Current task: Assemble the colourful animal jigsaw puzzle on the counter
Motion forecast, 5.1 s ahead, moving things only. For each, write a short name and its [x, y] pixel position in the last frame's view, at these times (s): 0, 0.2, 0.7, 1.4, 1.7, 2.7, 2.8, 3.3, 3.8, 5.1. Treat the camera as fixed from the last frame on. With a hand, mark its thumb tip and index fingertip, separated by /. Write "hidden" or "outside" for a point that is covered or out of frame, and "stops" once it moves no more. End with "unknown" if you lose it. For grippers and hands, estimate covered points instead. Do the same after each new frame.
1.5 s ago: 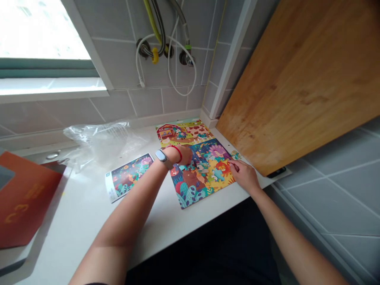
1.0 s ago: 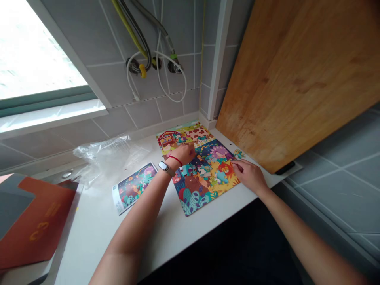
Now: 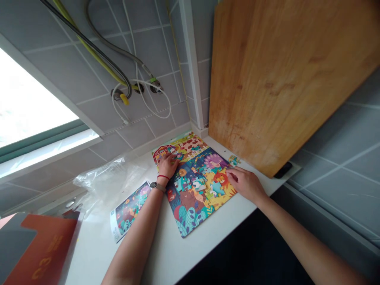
purple and blue jigsaw piece: [230, 173] [230, 174] [230, 174] [226, 178] [234, 173] [239, 171] [231, 171] [231, 175] [232, 175] [234, 174]
left hand: [177, 159]/[176, 157] [177, 160]/[175, 158] [189, 165]/[187, 169] [221, 206]/[229, 188] [226, 199]/[233, 188] [216, 199]/[219, 196] [215, 199]/[219, 196] [214, 197]/[218, 195] [216, 200]/[217, 196] [217, 202]/[216, 198]
right hand: [229, 174]/[225, 174] [229, 174]/[225, 175] [230, 173]/[227, 177] [232, 180]/[222, 167] [236, 174]/[228, 166] [236, 171]/[232, 167] [236, 171]/[232, 167] [232, 179]/[227, 168] [232, 180]/[234, 172] [232, 173]/[235, 170]

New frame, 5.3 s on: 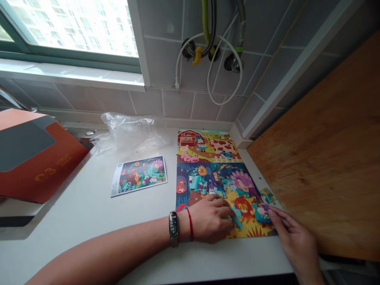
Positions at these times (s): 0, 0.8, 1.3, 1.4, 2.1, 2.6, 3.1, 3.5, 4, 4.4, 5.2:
purple and blue jigsaw piece: [264, 211] [233, 184] [236, 186] [233, 186] [230, 187] [244, 194] [235, 226] [235, 228] [232, 224] [231, 226] [230, 227]
left hand: [232, 232]/[229, 227] [234, 231]/[232, 229] [233, 232]/[231, 226] [233, 234]/[232, 227] [236, 246]/[235, 235] [218, 205]/[231, 209] [209, 194]/[223, 194] [209, 196]/[224, 196] [209, 197]/[224, 199] [213, 200]/[227, 206] [226, 214]/[230, 206]
right hand: [269, 212]/[267, 208] [238, 179]/[236, 182] [235, 182]/[236, 183] [234, 182]/[235, 182] [232, 185]/[233, 186] [248, 195]/[247, 189] [241, 226]/[237, 219] [239, 223]/[236, 219] [232, 222]/[231, 217] [231, 230]/[228, 222] [231, 230]/[227, 220]

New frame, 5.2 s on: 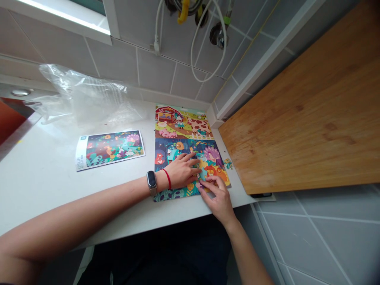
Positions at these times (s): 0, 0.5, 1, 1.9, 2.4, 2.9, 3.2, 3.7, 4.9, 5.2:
turquoise and orange lion jigsaw piece: [203, 174] [203, 174] [203, 174] [210, 179] [225, 189] [245, 205] [249, 202] [244, 191] [237, 168] [234, 170]
right hand: [201, 187]/[199, 181] [209, 186]/[203, 179] [209, 188]/[199, 186] [212, 182]/[209, 179] [215, 182]/[213, 178] [219, 183]/[216, 181] [218, 185]/[216, 182] [216, 185]/[213, 181] [212, 179]/[214, 180] [211, 181]/[214, 185]

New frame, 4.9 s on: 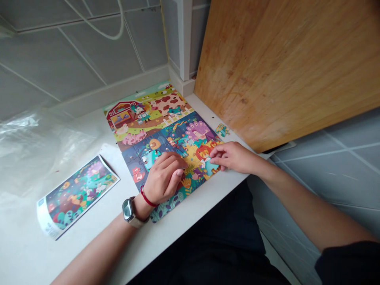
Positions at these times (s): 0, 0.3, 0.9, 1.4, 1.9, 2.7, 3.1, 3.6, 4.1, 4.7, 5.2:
turquoise and orange lion jigsaw piece: [211, 165] [209, 169] [210, 168] [210, 166] [191, 161] [206, 161] [205, 154] hidden hidden [212, 160] [212, 160]
white and teal jigsaw piece: hidden hidden hidden hidden [178, 163] [178, 163] [178, 163] [178, 163] [188, 140] [179, 139] [181, 137]
left hand: [182, 171]/[189, 171] [185, 174]/[192, 174] [198, 191]/[199, 180] [195, 188]/[198, 179] [170, 160]/[178, 161] [164, 164]/[174, 159] [137, 146]/[148, 137] [145, 167]/[154, 145] [150, 162]/[151, 147] [143, 151]/[138, 144] [173, 169]/[171, 147]
right hand: [207, 163]/[211, 161] [207, 166]/[213, 167] [211, 164]/[215, 167] [208, 161]/[213, 163] [188, 155]/[186, 156] [207, 156]/[206, 150] [214, 152]/[209, 150] [179, 170]/[168, 151] [186, 143]/[182, 133] [176, 136]/[174, 129] [178, 150]/[170, 148]

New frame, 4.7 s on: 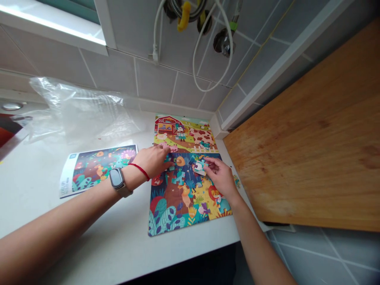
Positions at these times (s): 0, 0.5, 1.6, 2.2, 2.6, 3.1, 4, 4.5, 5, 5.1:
white and teal jigsaw piece: [200, 168] [202, 167] [201, 158] [202, 165] stops
teal and white patterned jigsaw piece: [180, 130] [180, 130] [180, 130] [181, 129] [192, 148] [207, 193] [202, 195] [200, 192] stops
left hand: [172, 162]/[169, 154] [187, 192]/[192, 171] [189, 181]/[190, 171] stops
right hand: [204, 166]/[203, 159] [198, 178]/[193, 172] [194, 155]/[190, 148] [179, 132]/[182, 126] [191, 146]/[192, 144] [211, 183]/[205, 178] [203, 203]/[195, 187] [202, 201]/[192, 194] [200, 202]/[193, 196] [199, 202]/[192, 198]

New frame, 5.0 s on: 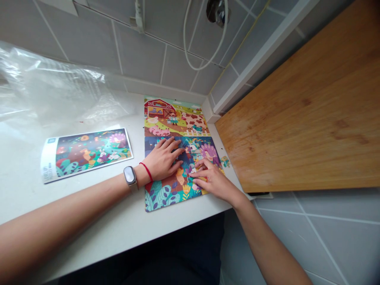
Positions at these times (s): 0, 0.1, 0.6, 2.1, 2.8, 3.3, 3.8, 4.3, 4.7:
left hand: [182, 162]/[185, 151] [182, 161]/[185, 151] [185, 167]/[189, 155] [190, 177]/[182, 180] [190, 177]/[181, 180] [190, 172]/[180, 176] [172, 142]/[164, 148] [193, 195]/[192, 193] [200, 194]/[206, 191]
right hand: [194, 180]/[187, 176] [193, 180]/[186, 177] [197, 176]/[195, 164] [206, 181]/[205, 181] [217, 183]/[212, 183] [210, 191]/[205, 198] [220, 187]/[219, 197] [219, 183]/[222, 175] [222, 185]/[215, 176]

